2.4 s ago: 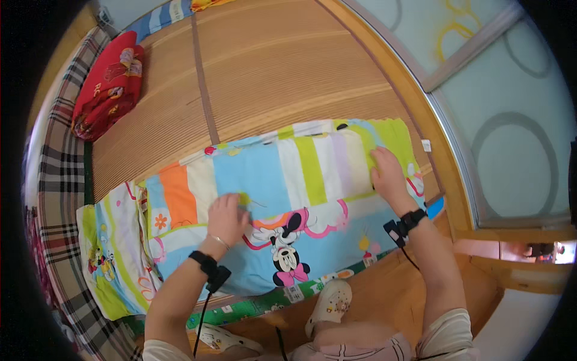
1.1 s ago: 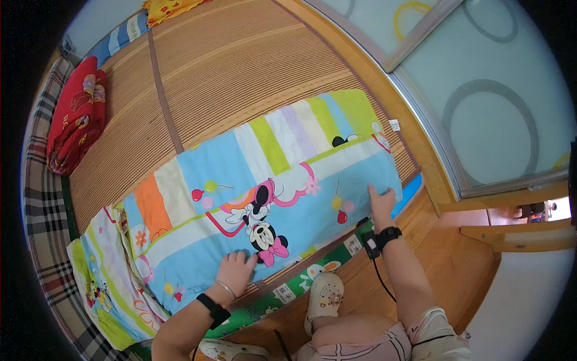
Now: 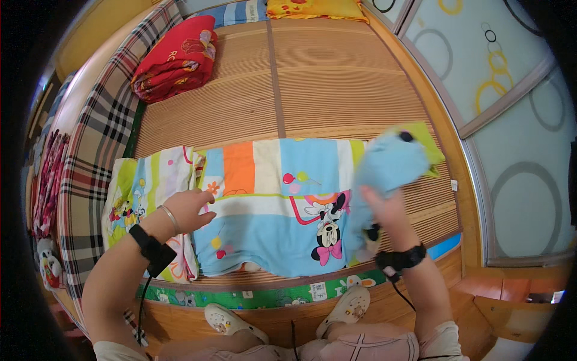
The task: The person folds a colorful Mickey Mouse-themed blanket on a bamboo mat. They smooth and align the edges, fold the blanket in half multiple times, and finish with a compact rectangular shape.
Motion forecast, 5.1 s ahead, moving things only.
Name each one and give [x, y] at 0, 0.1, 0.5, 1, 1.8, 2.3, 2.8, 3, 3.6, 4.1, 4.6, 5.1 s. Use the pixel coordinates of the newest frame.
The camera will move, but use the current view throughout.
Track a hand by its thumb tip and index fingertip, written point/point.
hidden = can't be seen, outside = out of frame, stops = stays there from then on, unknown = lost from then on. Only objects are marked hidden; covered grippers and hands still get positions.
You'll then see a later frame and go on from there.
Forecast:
colorful Mickey Mouse blanket: [270, 203] [264, 202] [230, 200] [222, 207] [224, 209] [224, 208] [229, 206] [233, 205] [276, 191] [274, 204] [255, 205] [247, 210]
left hand: [214, 217]/[211, 205] [208, 220]/[205, 210] [249, 236]/[233, 211] [254, 243]/[249, 227] [225, 260]/[223, 265] [242, 240]/[240, 239] [252, 232]/[264, 231] [254, 213]/[268, 216] [333, 148]/[338, 138] [288, 195]/[283, 191] [274, 229]/[268, 222] [284, 265]/[286, 259]
right hand: [362, 193]/[365, 177] [303, 225]/[302, 203] [300, 270]/[283, 249] [312, 258]/[299, 249] [320, 267]/[311, 262] [301, 284]/[284, 263] [293, 247]/[281, 225] [313, 251]/[300, 235] [388, 245]/[385, 232] [345, 274]/[332, 260] [354, 255]/[362, 237] [368, 249]/[372, 239]

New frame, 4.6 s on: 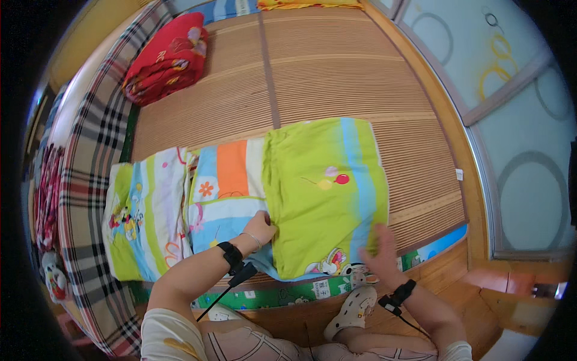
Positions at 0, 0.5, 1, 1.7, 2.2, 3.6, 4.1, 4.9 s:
colorful Mickey Mouse blanket: [254, 203] [246, 208] [253, 206] [261, 212] [226, 217] [209, 216] [197, 221] [216, 219]
left hand: [274, 227]/[268, 220] [286, 265]/[288, 258] [280, 274]/[290, 242] [190, 259]/[170, 234] [185, 276]/[194, 272] [152, 285]/[158, 274] [142, 277]/[147, 268] [192, 280]/[203, 286]
right hand: [359, 252]/[367, 233] [374, 245]/[378, 233] [394, 231]/[398, 221] [351, 195]/[354, 180] [224, 242]/[231, 235] [197, 215]/[199, 208] [150, 193]/[154, 183] [205, 269]/[216, 271]

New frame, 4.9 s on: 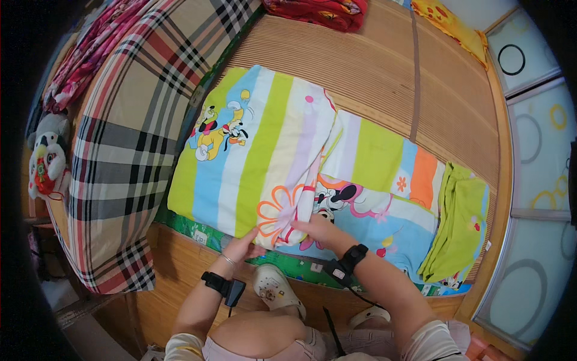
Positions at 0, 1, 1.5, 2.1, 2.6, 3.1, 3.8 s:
colorful Mickey Mouse blanket: [325, 179] [340, 190] [337, 187] [336, 187] [340, 185] [332, 182] [312, 172]
left hand: [254, 228]/[262, 240] [251, 212]/[259, 209] [242, 208]/[250, 208] [274, 222]/[273, 221] [294, 236]/[289, 219] [290, 248]/[291, 242] [242, 201]/[234, 182]
right hand: [291, 227]/[293, 231] [265, 238]/[262, 229] [276, 238]/[278, 235] [281, 215]/[284, 209] [306, 222]/[305, 216] [322, 133]/[334, 131] [338, 131]/[351, 112]

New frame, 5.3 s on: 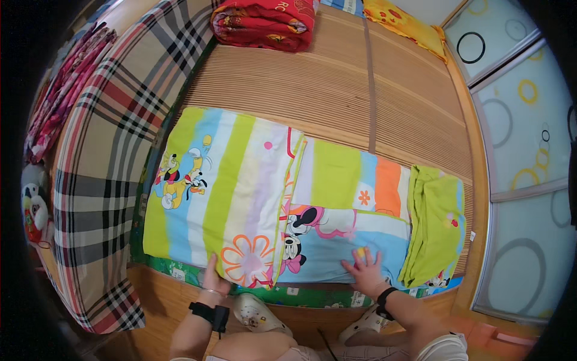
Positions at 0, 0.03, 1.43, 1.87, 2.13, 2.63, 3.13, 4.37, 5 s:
colorful Mickey Mouse blanket: [302, 208] [303, 207] [316, 183] [381, 198] [380, 203] [371, 203] [357, 197] [354, 202] [334, 204]
left hand: [209, 251]/[219, 246] [216, 252]/[225, 247] [210, 187]/[207, 173] [342, 276]/[358, 259] [302, 254]/[307, 223] [266, 235]/[266, 220] [246, 241]/[244, 233] [268, 264]/[263, 250] [274, 267]/[275, 255]
right hand: [349, 280]/[340, 260] [354, 279]/[344, 259] [277, 200]/[266, 206] [416, 230]/[394, 238] [386, 240]/[375, 236] [374, 260]/[374, 248] [359, 252]/[359, 246] [398, 256]/[404, 237] [294, 129]/[296, 126]

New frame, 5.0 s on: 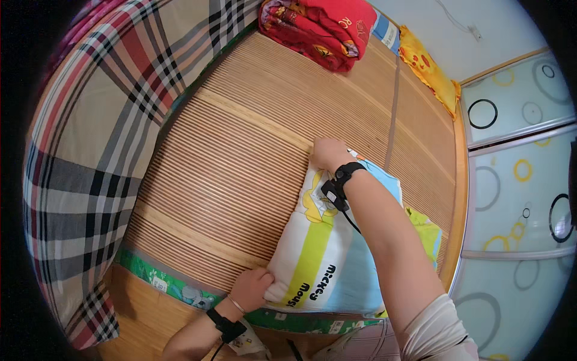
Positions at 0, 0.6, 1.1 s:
left hand: [268, 292]/[272, 281] [265, 306]/[266, 293] [272, 314]/[284, 302]
right hand: [317, 156]/[319, 152] [338, 136]/[338, 134] [386, 224]/[395, 212]

